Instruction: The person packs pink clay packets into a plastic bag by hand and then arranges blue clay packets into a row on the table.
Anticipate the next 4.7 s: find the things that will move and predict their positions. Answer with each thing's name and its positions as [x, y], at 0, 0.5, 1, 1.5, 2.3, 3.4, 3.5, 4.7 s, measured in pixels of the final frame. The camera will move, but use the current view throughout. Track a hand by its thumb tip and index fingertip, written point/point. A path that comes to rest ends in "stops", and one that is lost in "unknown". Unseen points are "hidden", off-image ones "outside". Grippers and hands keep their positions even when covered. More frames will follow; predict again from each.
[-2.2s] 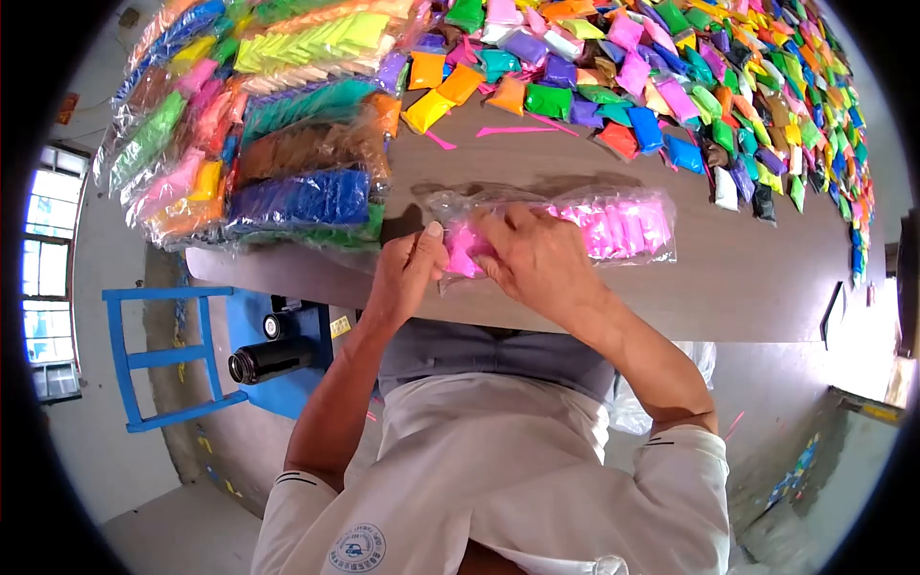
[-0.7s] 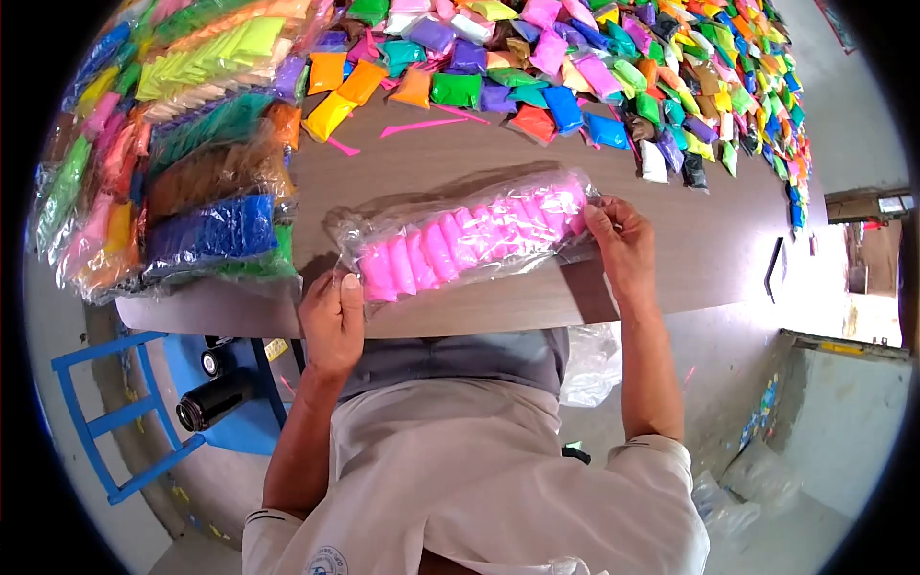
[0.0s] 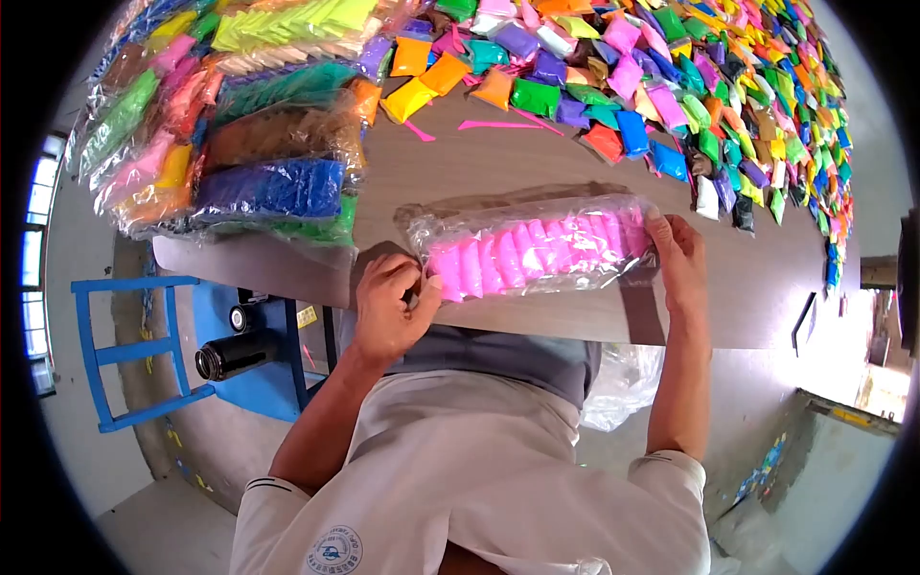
clear plastic bag of pink clay packets: [532, 250] [530, 246] [531, 252] [538, 252] [539, 242] [516, 223] [512, 219] outside
left hand: [434, 282]/[417, 292] [425, 244]/[405, 266] [406, 278]/[402, 293] [424, 283]/[417, 291] [423, 285]/[414, 294] [418, 286]/[408, 299] [420, 288]/[409, 303] [426, 304]/[414, 305]
right hand: [652, 213]/[644, 224] [644, 218]/[638, 236] [647, 226]/[644, 234] [658, 230]/[679, 209] [559, 266]/[540, 228] [515, 278]/[518, 180] [521, 281]/[526, 183] unknown

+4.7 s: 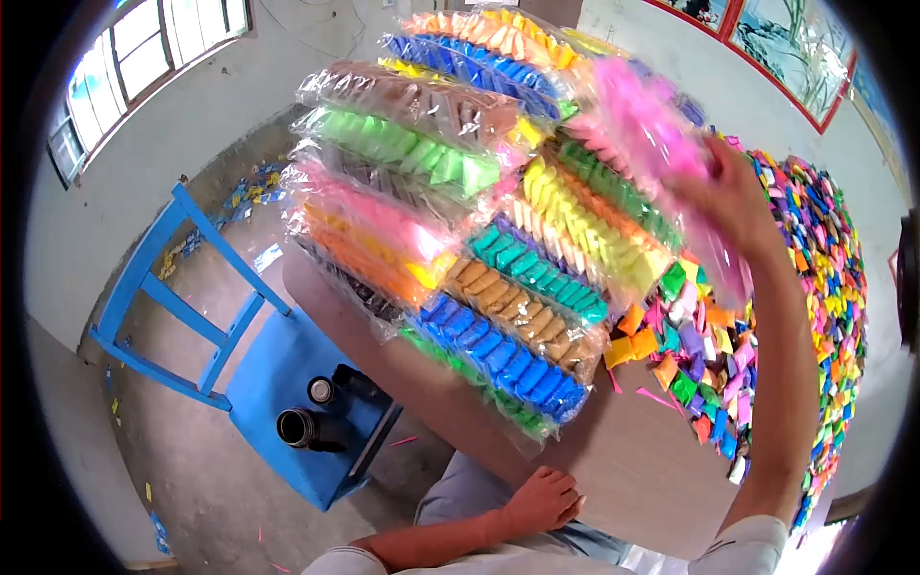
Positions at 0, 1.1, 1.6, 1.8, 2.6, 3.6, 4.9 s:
clear plastic bag of pink clay packets: [666, 161] [486, 53] stops
light blue clay packet: [729, 446] [729, 446] [729, 446] [729, 446] [729, 446] [729, 446] [670, 470]
left hand: [581, 502]/[571, 500] [577, 497]/[563, 500] [654, 498]/[642, 499] [659, 495]/[660, 492] [650, 493]/[660, 485] [668, 494]/[653, 495] [678, 483]/[660, 488]
right hand: [667, 183]/[681, 148] [673, 292]/[674, 292] [685, 470]/[678, 469] [684, 469]/[677, 467] [687, 466]/[682, 462] [733, 466]/[746, 455] [688, 476]/[691, 461]

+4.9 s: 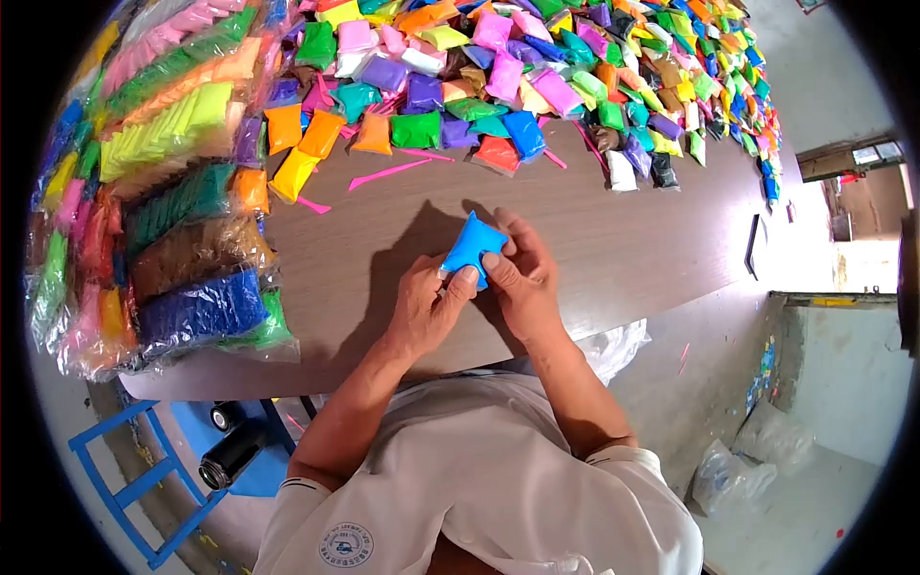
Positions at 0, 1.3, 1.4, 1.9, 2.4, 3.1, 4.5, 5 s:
light blue clay packet: [473, 249] [479, 266] [478, 269] [451, 211] [307, 245] stops
left hand: [475, 273]/[470, 285] [491, 296]/[476, 295] [493, 301]/[471, 300] [487, 297]/[472, 302] [476, 291]/[475, 275] [480, 303]/[480, 278] [487, 290]/[475, 293] [489, 278]/[471, 281]
right hand: [488, 252]/[491, 219] [476, 262]/[467, 250] [472, 272]/[467, 263] [452, 216]/[451, 217] [306, 246]/[309, 231] [331, 206]/[337, 193] [541, 147]/[552, 147] [552, 147]/[557, 144]

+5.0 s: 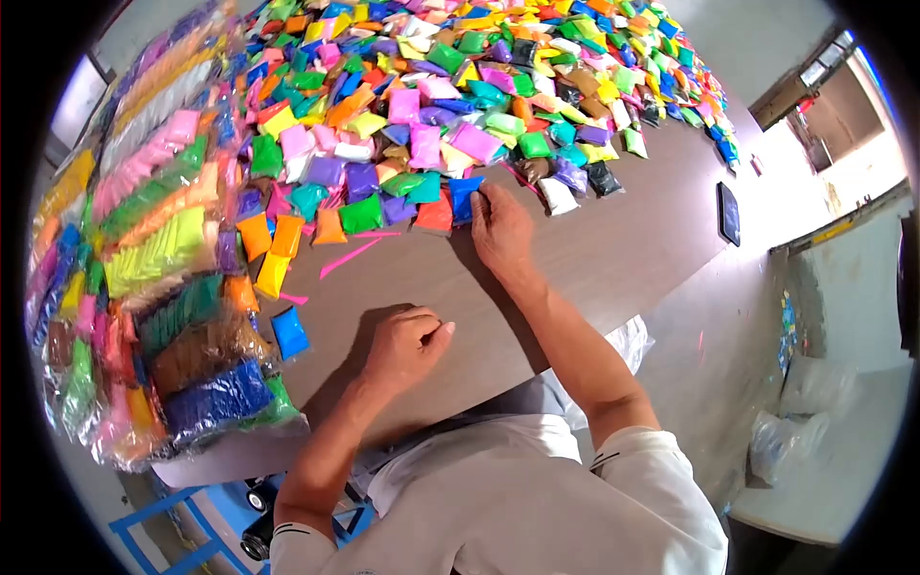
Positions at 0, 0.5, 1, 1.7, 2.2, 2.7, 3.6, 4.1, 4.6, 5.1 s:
left hand: [448, 329]/[435, 335] [436, 307]/[426, 315] [455, 323]/[440, 329] [462, 332]/[446, 336] [462, 332]/[448, 336] [457, 329]/[444, 335] stops
right hand: [477, 197]/[482, 192] [479, 200]/[488, 182] [476, 200]/[483, 183] [479, 195]/[482, 182] [478, 196]/[487, 180] [449, 192]/[457, 163] [544, 133]/[541, 113] [577, 149]/[592, 135] [471, 198]/[476, 170] [487, 125]/[498, 108]

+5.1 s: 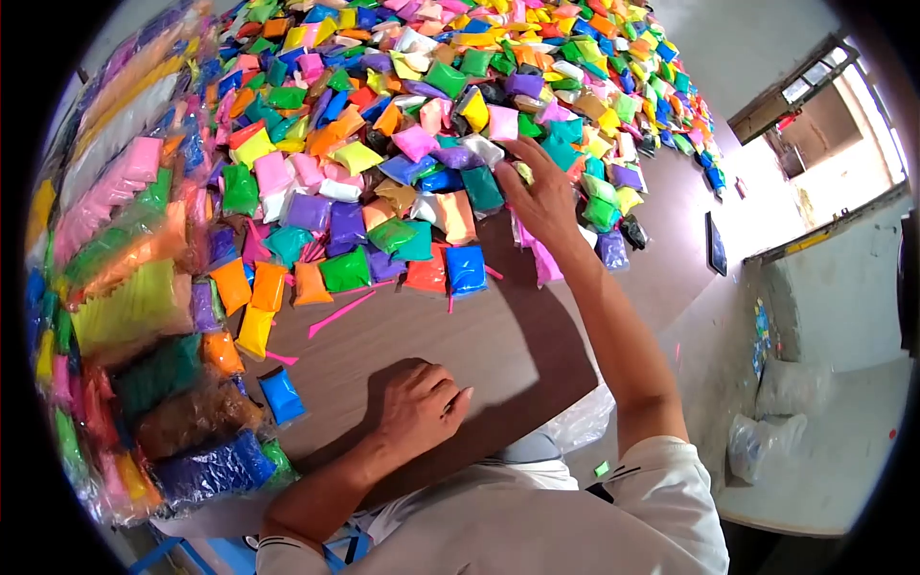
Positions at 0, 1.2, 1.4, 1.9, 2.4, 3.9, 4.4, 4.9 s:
blue clay packet: hidden [435, 184] [435, 184] [449, 179] [471, 170] [468, 375] [462, 370] [460, 369]
green clay packet: [391, 234] [391, 234] [397, 290] [389, 329] stops
right hand: [498, 170]/[509, 148] [486, 180]/[489, 170] [391, 251]/[389, 230] [460, 192]/[449, 162] [477, 191]/[481, 162] [470, 369]/[459, 361] [462, 360]/[456, 367] [458, 361]/[454, 378]

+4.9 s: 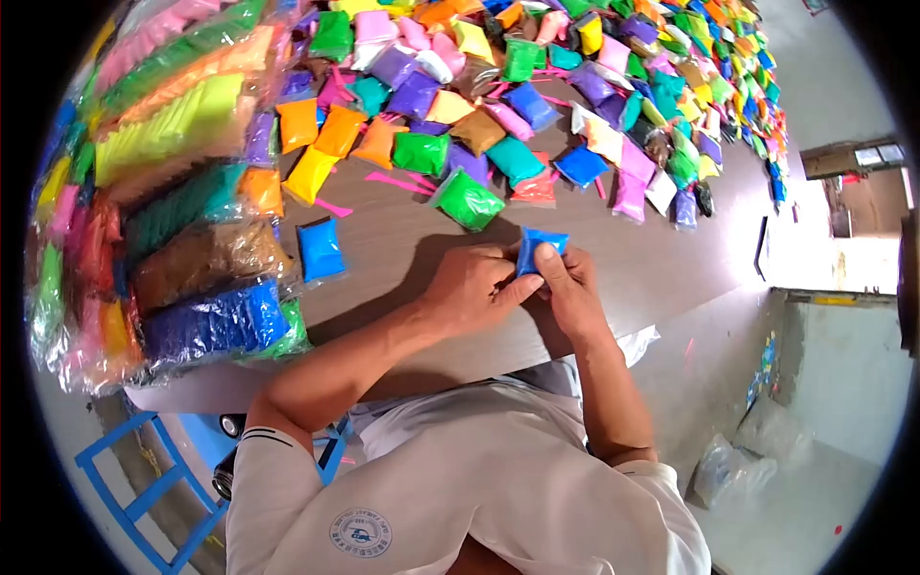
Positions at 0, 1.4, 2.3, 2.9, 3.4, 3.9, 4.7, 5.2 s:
blue clay packet: [540, 254] [491, 215] [360, 243] stops
blue clay packet: [581, 165] [581, 165] [581, 165] [577, 163] [587, 167] [585, 189] [539, 241] [551, 238]
right hand: [539, 247]/[526, 267] [489, 218]/[489, 204] [375, 249]/[373, 211] [577, 167]/[595, 169] [577, 164]/[599, 158] [588, 181]/[587, 172] [560, 239]/[543, 244] [563, 245]/[553, 231]

